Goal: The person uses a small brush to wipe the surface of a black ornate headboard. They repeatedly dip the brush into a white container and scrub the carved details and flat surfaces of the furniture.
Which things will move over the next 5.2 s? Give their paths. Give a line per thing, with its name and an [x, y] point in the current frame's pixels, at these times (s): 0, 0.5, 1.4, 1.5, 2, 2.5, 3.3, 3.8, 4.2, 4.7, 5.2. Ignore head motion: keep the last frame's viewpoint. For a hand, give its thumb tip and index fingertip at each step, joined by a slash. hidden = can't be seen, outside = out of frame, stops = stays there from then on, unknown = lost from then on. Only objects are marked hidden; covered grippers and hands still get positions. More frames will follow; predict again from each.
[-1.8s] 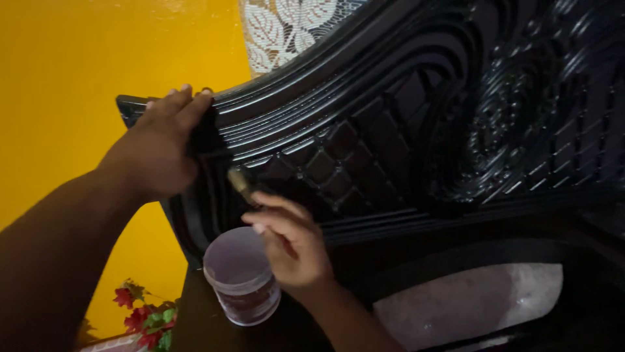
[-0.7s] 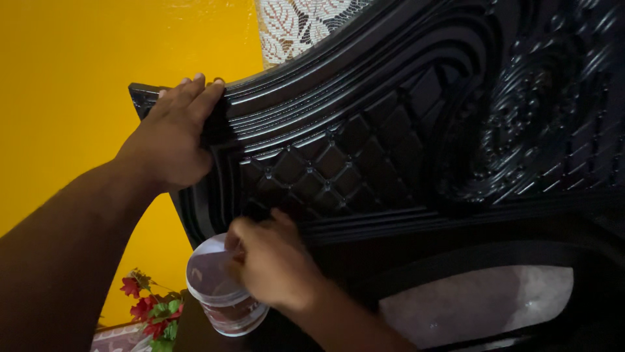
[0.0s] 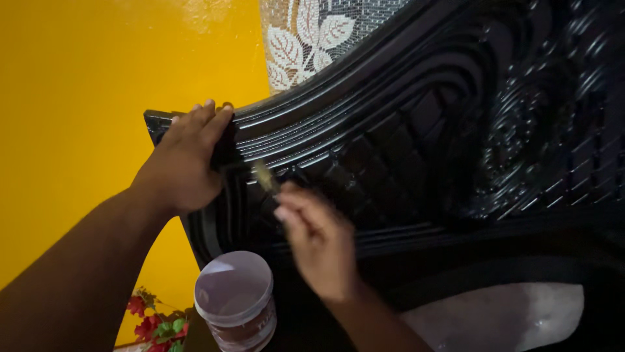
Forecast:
small paintbrush with brown handle: [276, 196] [266, 228] [293, 202] [298, 201] [270, 227] [262, 256] [322, 193] [323, 202] [346, 199] stops
left hand: [215, 171]/[226, 107] [205, 172]/[224, 108] [325, 336]/[306, 303] [322, 328]/[305, 314] [310, 331]/[303, 298] [301, 332]/[301, 304] stops
right hand: [281, 213]/[278, 197] [268, 237]/[265, 225] [289, 212]/[287, 197] [291, 214]/[290, 201] [276, 246]/[272, 233] [265, 263]/[259, 253] [316, 224]/[314, 207] [317, 230]/[307, 216] [330, 221]/[322, 208] stops

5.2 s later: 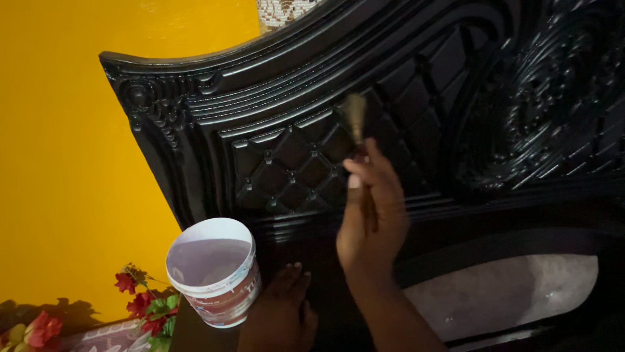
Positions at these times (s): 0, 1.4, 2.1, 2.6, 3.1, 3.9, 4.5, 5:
small paintbrush with brown handle: [362, 160] [348, 175] [242, 222] [229, 233] [200, 264] stops
left hand: [306, 309]/[304, 275] [306, 307]/[303, 273] [271, 287]/[272, 272] [228, 250]/[216, 232] [269, 253]/[251, 188] [319, 295]/[314, 251] [322, 299]/[313, 258] [323, 293]/[310, 245]
right hand: [344, 185]/[334, 171] [335, 205]/[325, 194] [235, 227]/[240, 214] [238, 241]/[237, 229] [267, 209]/[254, 168] [327, 272]/[326, 246] [335, 301]/[322, 259] [355, 304]/[320, 246]

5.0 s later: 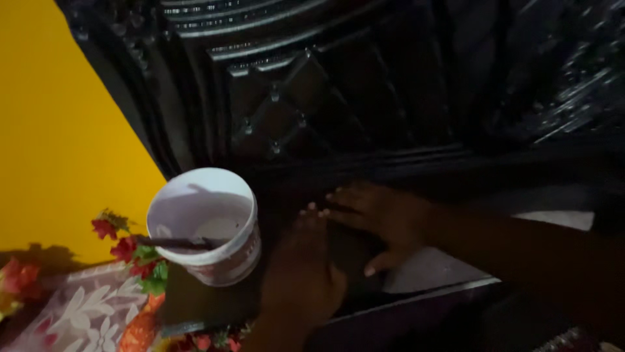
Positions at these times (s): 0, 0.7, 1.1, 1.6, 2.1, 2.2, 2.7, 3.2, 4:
left hand: [333, 266]/[315, 212] [366, 287]/[313, 223] [330, 305]/[304, 239] [315, 299]/[301, 230] [306, 278]/[305, 233] [307, 277]/[306, 234] [295, 282]/[301, 237] [296, 286]/[307, 237] [289, 269]/[293, 245]
right hand: [368, 274]/[325, 212] [362, 274]/[322, 217] [348, 267]/[320, 213] [342, 261]/[323, 209] [345, 250]/[327, 206] [345, 250]/[328, 207] [339, 255]/[323, 210] [342, 249]/[327, 207] [348, 244]/[358, 235]

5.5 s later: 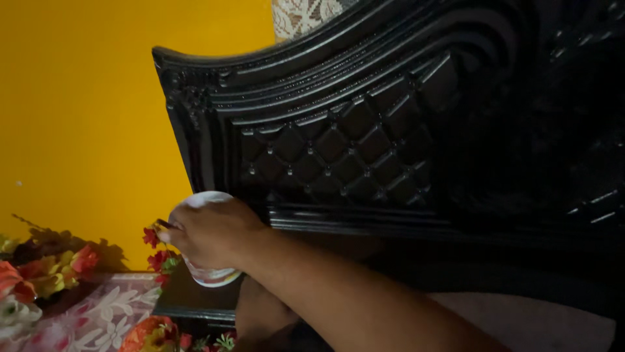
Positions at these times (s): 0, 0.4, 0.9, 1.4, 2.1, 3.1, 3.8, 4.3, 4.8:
small paintbrush with brown handle: [169, 226] [180, 218] [249, 186] [428, 139] [457, 127] [352, 142] [402, 128] [344, 148] [297, 178]
left hand: [298, 292]/[292, 267] [301, 290]/[292, 261] [295, 292]/[289, 255] [299, 285]/[288, 247] stops
right hand: [161, 240]/[179, 217] [161, 227]/[188, 231] [252, 182]/[266, 165] [418, 163]/[429, 151] [437, 153]/[451, 119] [360, 165]/[346, 145] [398, 151]/[392, 137] [356, 164]/[348, 151] [319, 188]/[308, 179]

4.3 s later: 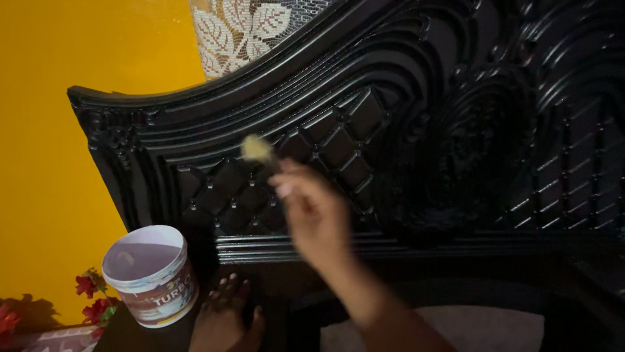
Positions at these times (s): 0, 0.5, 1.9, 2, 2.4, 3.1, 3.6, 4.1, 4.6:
small paintbrush with brown handle: [277, 174] [234, 208] [353, 177] [377, 181] [287, 199] [324, 199] [272, 210] [251, 235] [263, 229]
right hand: [287, 190]/[276, 178] [255, 216]/[242, 209] [345, 198]/[338, 188] [354, 200]/[349, 190] [291, 218]/[283, 210] [322, 218]/[315, 206] [285, 229]/[272, 222] [260, 249]/[249, 244] [266, 250]/[257, 243]

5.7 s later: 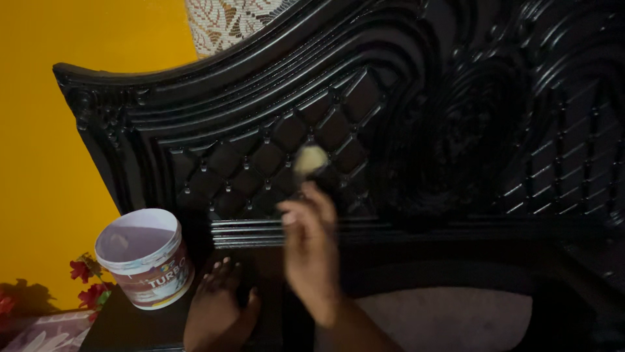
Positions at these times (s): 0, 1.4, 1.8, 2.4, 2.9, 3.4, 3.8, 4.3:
small paintbrush with brown handle: [307, 190] [251, 198] [245, 212] [250, 210] [257, 189] [244, 209] [248, 199] [259, 187]
right hand: [292, 222]/[283, 210] [256, 213]/[243, 205] [255, 236]/[241, 230] [257, 229]/[245, 224] [260, 205]/[252, 197] [248, 215]/[239, 207] [246, 211]/[238, 200] [252, 210]/[247, 193]

